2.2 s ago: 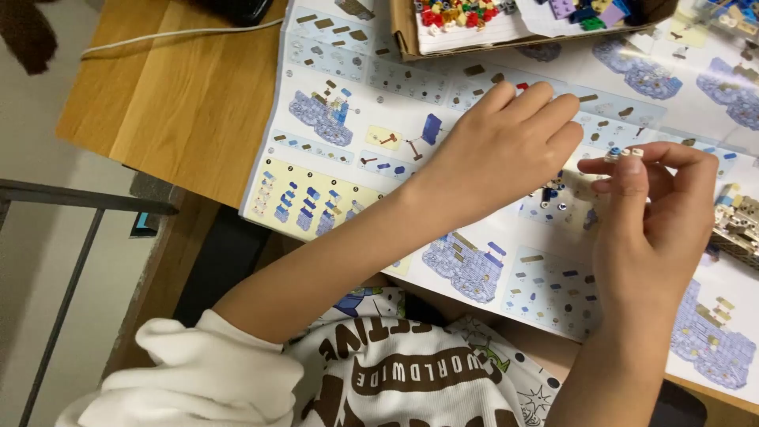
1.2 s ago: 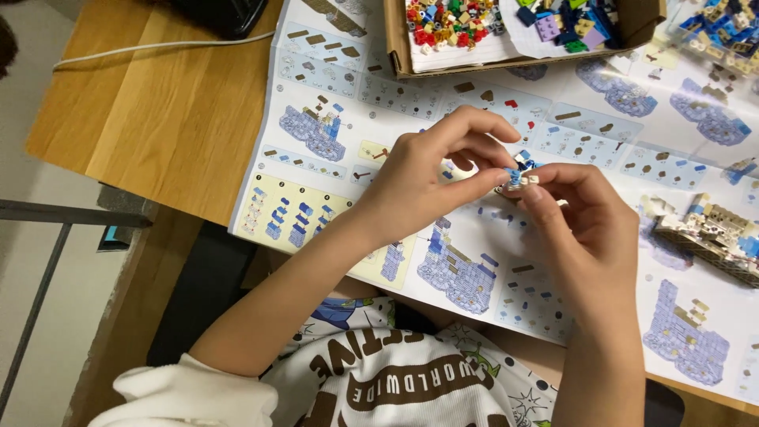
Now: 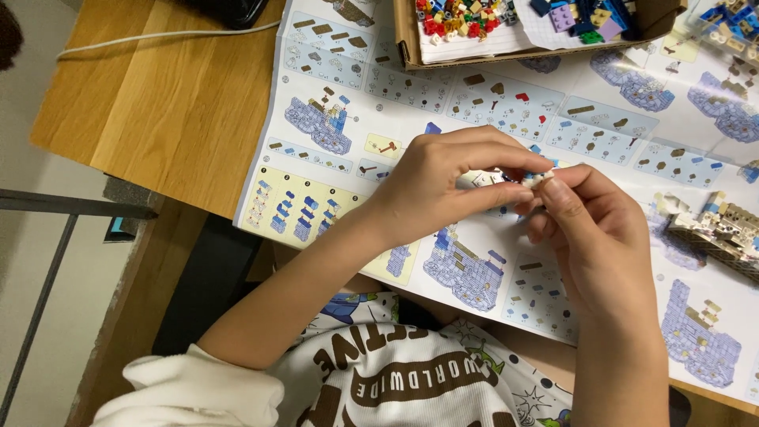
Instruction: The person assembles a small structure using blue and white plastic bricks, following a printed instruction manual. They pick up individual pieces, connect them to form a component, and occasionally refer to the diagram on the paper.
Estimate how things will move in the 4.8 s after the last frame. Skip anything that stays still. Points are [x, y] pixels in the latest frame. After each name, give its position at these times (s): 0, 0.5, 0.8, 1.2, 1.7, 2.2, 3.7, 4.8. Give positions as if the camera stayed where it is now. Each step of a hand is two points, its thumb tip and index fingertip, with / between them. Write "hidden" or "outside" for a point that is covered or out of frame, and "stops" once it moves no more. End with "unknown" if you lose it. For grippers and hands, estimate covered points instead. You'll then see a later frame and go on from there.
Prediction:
small white and blue brick assembly: [536, 179] [539, 176] [541, 180] [539, 185] [545, 182] [542, 183] [545, 188] [546, 203]
left hand: [526, 198]/[544, 163] [529, 188]/[549, 160] [533, 191]/[557, 162] [533, 188]/[560, 162] [532, 191]/[542, 165] [528, 189]/[541, 166] [538, 183]/[545, 170] [548, 228]/[547, 188]
right hand: [552, 185]/[540, 190] [553, 184]/[543, 189] [555, 184]/[550, 172] [556, 183]/[543, 172] [560, 182]/[558, 181] [557, 183]/[539, 181] [559, 189]/[547, 193] [561, 200]/[555, 206]

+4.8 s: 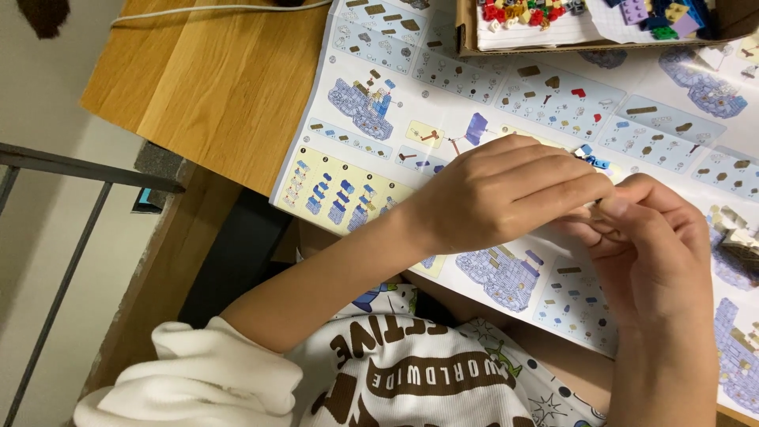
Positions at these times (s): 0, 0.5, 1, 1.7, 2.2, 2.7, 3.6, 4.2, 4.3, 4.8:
small white and blue brick assembly: [596, 204] [591, 173] [584, 183] [594, 199] [580, 205] [569, 209] [576, 207] [565, 211] [565, 211] [572, 185]
left hand: [599, 230]/[603, 187] [582, 184]/[590, 152] [582, 196]/[587, 161] [587, 206]/[606, 175] [585, 194]/[553, 211] [572, 198]/[548, 214] [561, 209]/[551, 202] [556, 222]/[546, 209] [555, 223]/[548, 215] [560, 185]/[543, 198]
right hand: [611, 203]/[603, 209] [586, 200]/[596, 174] [591, 203]/[604, 172] [595, 207]/[610, 200] [574, 207]/[581, 203] [561, 217]/[574, 203] [572, 211]/[584, 199] [571, 218]/[595, 205] [570, 217]/[594, 209] [565, 194]/[574, 179]

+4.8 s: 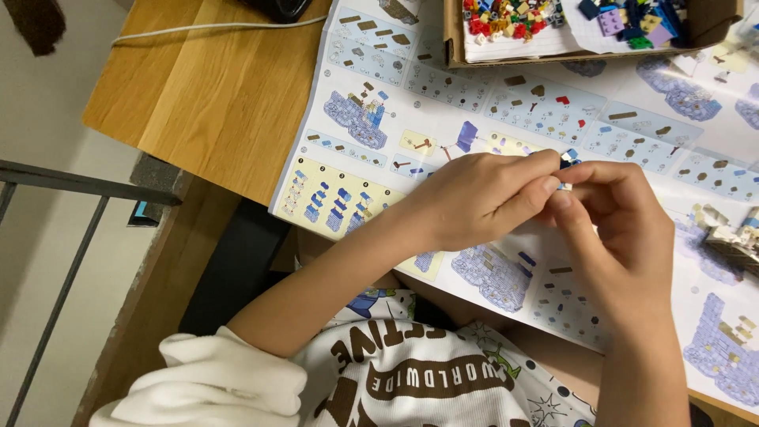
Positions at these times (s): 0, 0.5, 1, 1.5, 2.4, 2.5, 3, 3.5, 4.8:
small white and blue brick assembly: [563, 186] [577, 156] [604, 132] [582, 122] [565, 116] [566, 115] [569, 145] [590, 147] [597, 154]
left hand: [552, 187]/[536, 200] [568, 156]/[543, 170] [594, 141]/[599, 130] [568, 129]/[574, 120] [554, 124]/[551, 123] [557, 125]/[551, 126] [571, 142]/[553, 154] [581, 154]/[584, 144] [591, 166]/[597, 147]
right hand: [557, 196]/[565, 181] [572, 165]/[576, 146] [597, 145]/[607, 129] [600, 156]/[595, 142] [548, 156]/[552, 143] [558, 151]/[561, 139] [582, 154]/[595, 149] [597, 161]/[616, 146] [611, 164]/[614, 151]

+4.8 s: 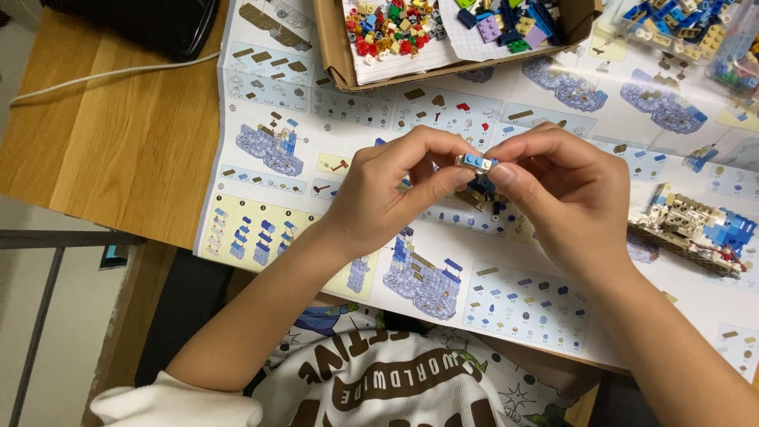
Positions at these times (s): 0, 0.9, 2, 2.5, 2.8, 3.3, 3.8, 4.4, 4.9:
left hand: [465, 178]/[471, 158] [468, 176]/[473, 161] [462, 178]/[464, 159] [461, 181]/[461, 160] [463, 180]/[465, 176] [465, 181]/[467, 174] [460, 181]/[463, 181] [456, 180]/[457, 167] [454, 167]/[463, 164]
right hand: [493, 170]/[496, 156] [493, 175]/[497, 159] [481, 183]/[491, 169] [482, 181]/[493, 166] [488, 176]/[488, 157] [487, 170]/[486, 169] [492, 169]/[494, 165] [486, 166]/[494, 160] [480, 166]/[490, 167]

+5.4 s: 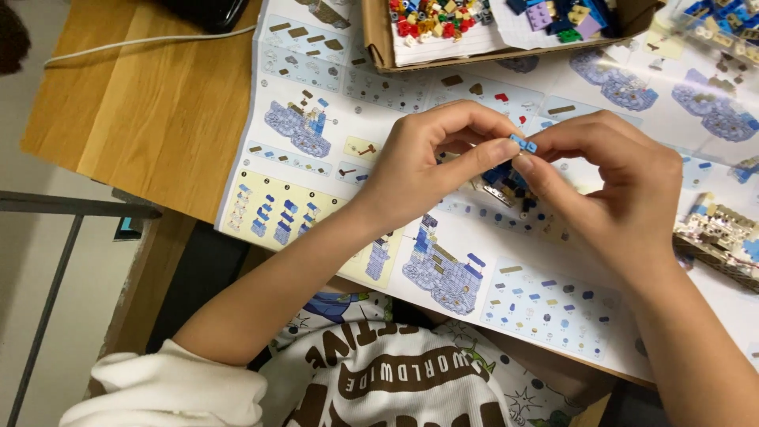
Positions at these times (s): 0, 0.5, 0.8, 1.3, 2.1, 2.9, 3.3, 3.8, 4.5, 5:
small white and blue brick assembly: [522, 145] [599, 114] [591, 124] [562, 137] [573, 126] [590, 131] [527, 172] [527, 164] [533, 151] [525, 149]
light blue studded plate: [523, 144] [601, 110] [593, 120] [563, 134] [575, 123] [592, 128] [529, 167] hidden hidden hidden
tiny bright blue brick: hidden hidden hidden hidden hidden [535, 128] [526, 141] [513, 159] [506, 151] [508, 148]
left hand: [511, 148]/[517, 139] [490, 131]/[511, 105] [490, 155]/[502, 149] [513, 146]/[518, 152] [500, 123]/[516, 165] [527, 129]/[516, 125] [500, 149]/[493, 160] [504, 169]/[495, 163] [496, 159]/[490, 158] [501, 156]/[494, 158]
right hand: [518, 155]/[527, 151] [600, 117]/[608, 112] [600, 131]/[607, 126] [566, 145]/[577, 137] [575, 132]/[588, 124] [592, 140]/[608, 130] [532, 179]/[539, 174] [524, 173]/[531, 166] [531, 160]/[537, 146] [529, 165]/[529, 137]

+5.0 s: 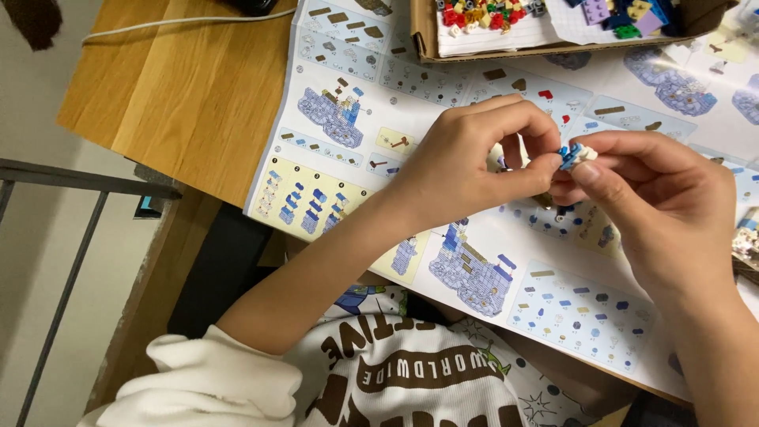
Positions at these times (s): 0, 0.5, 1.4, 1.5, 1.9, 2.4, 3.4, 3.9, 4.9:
small white and blue brick assembly: [579, 155] [582, 158] [590, 161] [591, 160] [586, 162] [583, 161] [560, 177] [574, 184] [574, 177]
tiny bright blue brick: [565, 154] [569, 159] [576, 162] [578, 161] [575, 162] [572, 160] [559, 168] [562, 169] [569, 171]
left hand: [555, 162]/[548, 164] [559, 167]/[563, 162] [563, 171]/[571, 155] [561, 170]/[572, 159] [562, 169]/[574, 160] [562, 170]/[569, 159] [550, 169]/[547, 181] [560, 182]/[555, 195] [565, 192]/[562, 205]
right hand: [578, 172]/[580, 143] [578, 176]/[583, 148] [580, 175]/[589, 155] [579, 175]/[589, 154] [577, 175]/[583, 156] [578, 173]/[584, 156] [547, 207]/[578, 156] [545, 189]/[569, 153] [556, 184]/[573, 148]

